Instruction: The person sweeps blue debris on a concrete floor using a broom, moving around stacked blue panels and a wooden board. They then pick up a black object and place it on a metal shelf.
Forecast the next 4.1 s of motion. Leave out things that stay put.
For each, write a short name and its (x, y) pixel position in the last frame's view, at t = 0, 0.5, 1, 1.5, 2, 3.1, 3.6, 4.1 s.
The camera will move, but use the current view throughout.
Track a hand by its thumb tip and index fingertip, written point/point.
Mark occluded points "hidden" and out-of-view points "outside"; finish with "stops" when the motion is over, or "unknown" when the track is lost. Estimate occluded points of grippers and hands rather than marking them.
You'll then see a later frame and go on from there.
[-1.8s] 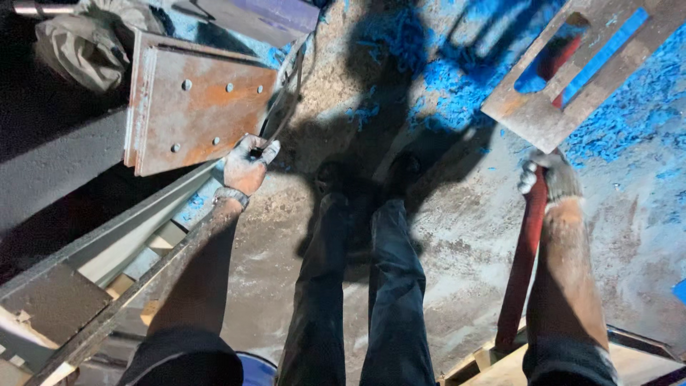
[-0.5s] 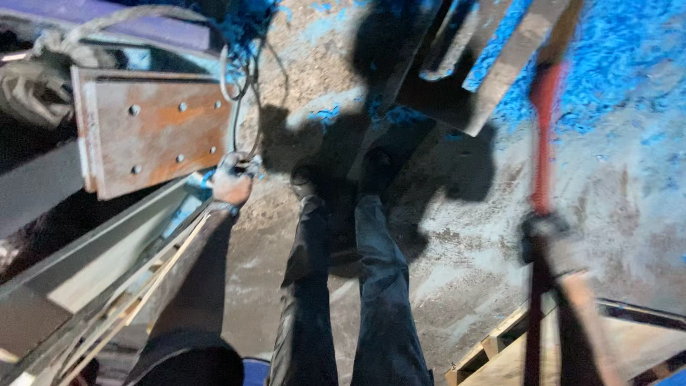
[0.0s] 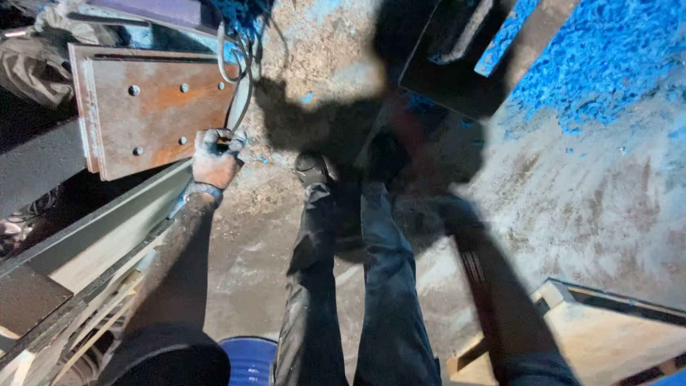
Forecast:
red-handled broom: (442, 193) (509, 189) (284, 85) (384, 111) outside outside outside outside
thin black cable: (244, 80) (232, 53) (236, 82) outside hidden hidden hidden hidden
left hand: (241, 137)/(230, 139) (224, 121)/(215, 137) (241, 141)/(233, 145) (296, 96)/(286, 95) outside outside outside outside
right hand: (424, 188)/(425, 184) (488, 243)/(479, 252) (284, 109)/(287, 110) (373, 169)/(366, 164) outside outside outside outside

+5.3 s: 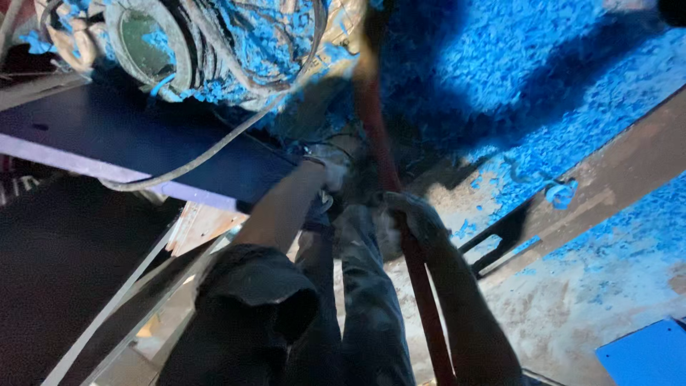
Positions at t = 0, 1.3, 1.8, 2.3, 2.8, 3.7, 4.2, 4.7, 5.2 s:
red-handled broom: (390, 177) (396, 264) (361, 250) (382, 239) (377, 247) (438, 283) (558, 285) (425, 295) (537, 322)
thin black cable: (338, 142) (326, 166) (320, 165) (315, 163) (318, 159) (319, 163) (330, 168) (326, 171) (340, 152)
left hand: (373, 155)/(370, 151) (325, 217)/(325, 207) (327, 223)/(328, 207) (318, 224)/(322, 210) (321, 222)/(320, 214) (324, 234)/(324, 225) (328, 237)/(328, 229) (332, 240)/(333, 229) (516, 218)/(511, 188)
right hand: (403, 204)/(397, 216) (390, 241)/(391, 251) (354, 252)/(351, 262) (376, 254)/(374, 263) (376, 246)/(371, 245) (435, 293)/(431, 284) (551, 277)/(553, 286) (424, 311)/(422, 314) (517, 336)/(514, 339)

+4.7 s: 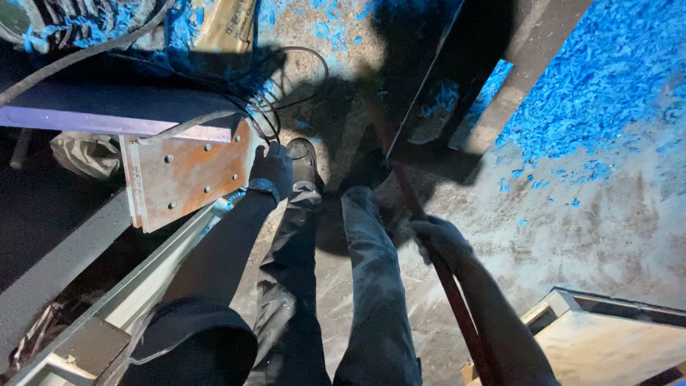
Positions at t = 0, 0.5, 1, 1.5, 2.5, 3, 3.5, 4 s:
red-handled broom: (416, 209) (565, 199) (445, 235) (366, 170) outside (643, 97) outside outside
thin black cable: (268, 103) (274, 76) stops
left hand: (287, 172)/(286, 160) (453, 35)/outside outside (301, 181)/(298, 175) (326, 14)/(335, 26) outside (525, 24)/(505, 21) (501, 42)/(481, 44)
right hand: (418, 227)/(419, 232) (542, 224)/(540, 230) (437, 254)/(433, 247) (370, 223)/(368, 227) outside/(347, 27) (654, 212)/(621, 213) outside outside

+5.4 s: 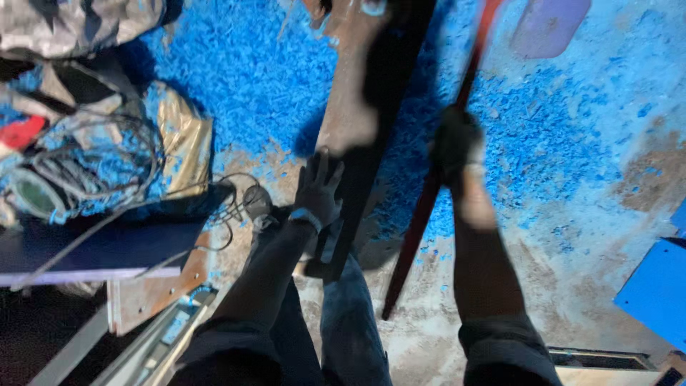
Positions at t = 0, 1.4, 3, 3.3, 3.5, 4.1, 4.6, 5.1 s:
red-handled broom: (461, 107) (270, 157) (246, 161) (169, 103) (205, 113) (267, 121) (204, 140) (184, 122)
left hand: (343, 201)/(344, 163) (205, 253)/(214, 249) (107, 256)/(103, 250) (144, 198)/(154, 191) (99, 179)/(105, 173) (196, 172)/(197, 167) (121, 266)/(114, 258) (161, 240)/(143, 205)
right hand: (452, 109)/(451, 122) (276, 158)/(276, 165) (241, 155)/(236, 159) (179, 104)/(179, 110) (203, 104)/(201, 106) (260, 115)/(262, 123) (210, 155)/(204, 157) (182, 123)/(182, 133)

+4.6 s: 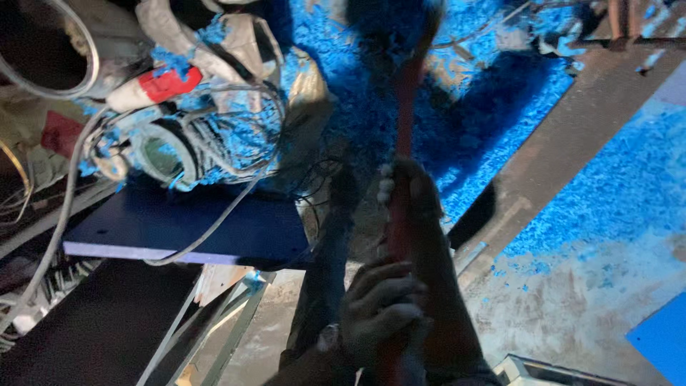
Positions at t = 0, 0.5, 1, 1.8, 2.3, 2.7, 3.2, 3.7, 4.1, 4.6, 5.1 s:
red-handled broom: (404, 150) (391, 127) (394, 131) (400, 181) (395, 155) (393, 141) (383, 190) (442, 216) (351, 146) (413, 179) (481, 131)
left hand: (427, 319)/(416, 307) (437, 285)/(442, 249) (357, 267)/(344, 242) (357, 282)/(349, 266) (352, 286)/(345, 270) (357, 282)/(351, 271) (354, 287)/(347, 275) (352, 292)/(346, 280) (349, 290)/(342, 278) (359, 294)/(354, 285) (344, 295)/(338, 287)
right hand: (410, 169)/(396, 168) (388, 128)/(383, 138) (391, 140)/(390, 141) (396, 197)/(392, 201) (396, 147)/(387, 153) (397, 144)/(394, 151) (382, 200)/(375, 203) (426, 216)/(425, 219) (356, 154)/(356, 154) (398, 189)/(405, 175) (465, 134)/(485, 133)

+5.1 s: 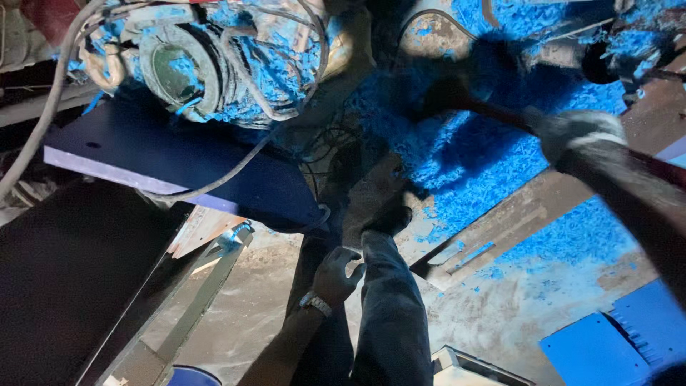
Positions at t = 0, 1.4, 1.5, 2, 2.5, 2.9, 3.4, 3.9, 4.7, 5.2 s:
red-handled broom: (541, 127) (379, 243) (372, 235) (359, 234) (362, 261) (346, 281) (382, 278) (356, 273) (456, 308) (447, 274)
thin black cable: (316, 150) (316, 150) (316, 150) (316, 150) (316, 150) (316, 150) (317, 178) (302, 220) (318, 203) (324, 197)
left hand: (365, 265)/(358, 255) (353, 290)/(348, 281) (350, 294)/(345, 286) (344, 304)/(339, 296) (338, 312)/(333, 305) (328, 298)/(322, 292) (343, 204)/(340, 191) (288, 252)/(285, 246) (299, 261)/(294, 247) (312, 260)/(305, 246)
right hand: (526, 126)/(541, 130) (370, 245)/(367, 247) (370, 247)/(364, 246) (357, 238)/(358, 239) (357, 262)/(358, 270) (344, 301)/(342, 302) (380, 314)/(375, 306) (355, 285)/(352, 282) (440, 323)/(436, 314) (450, 265)/(449, 262)

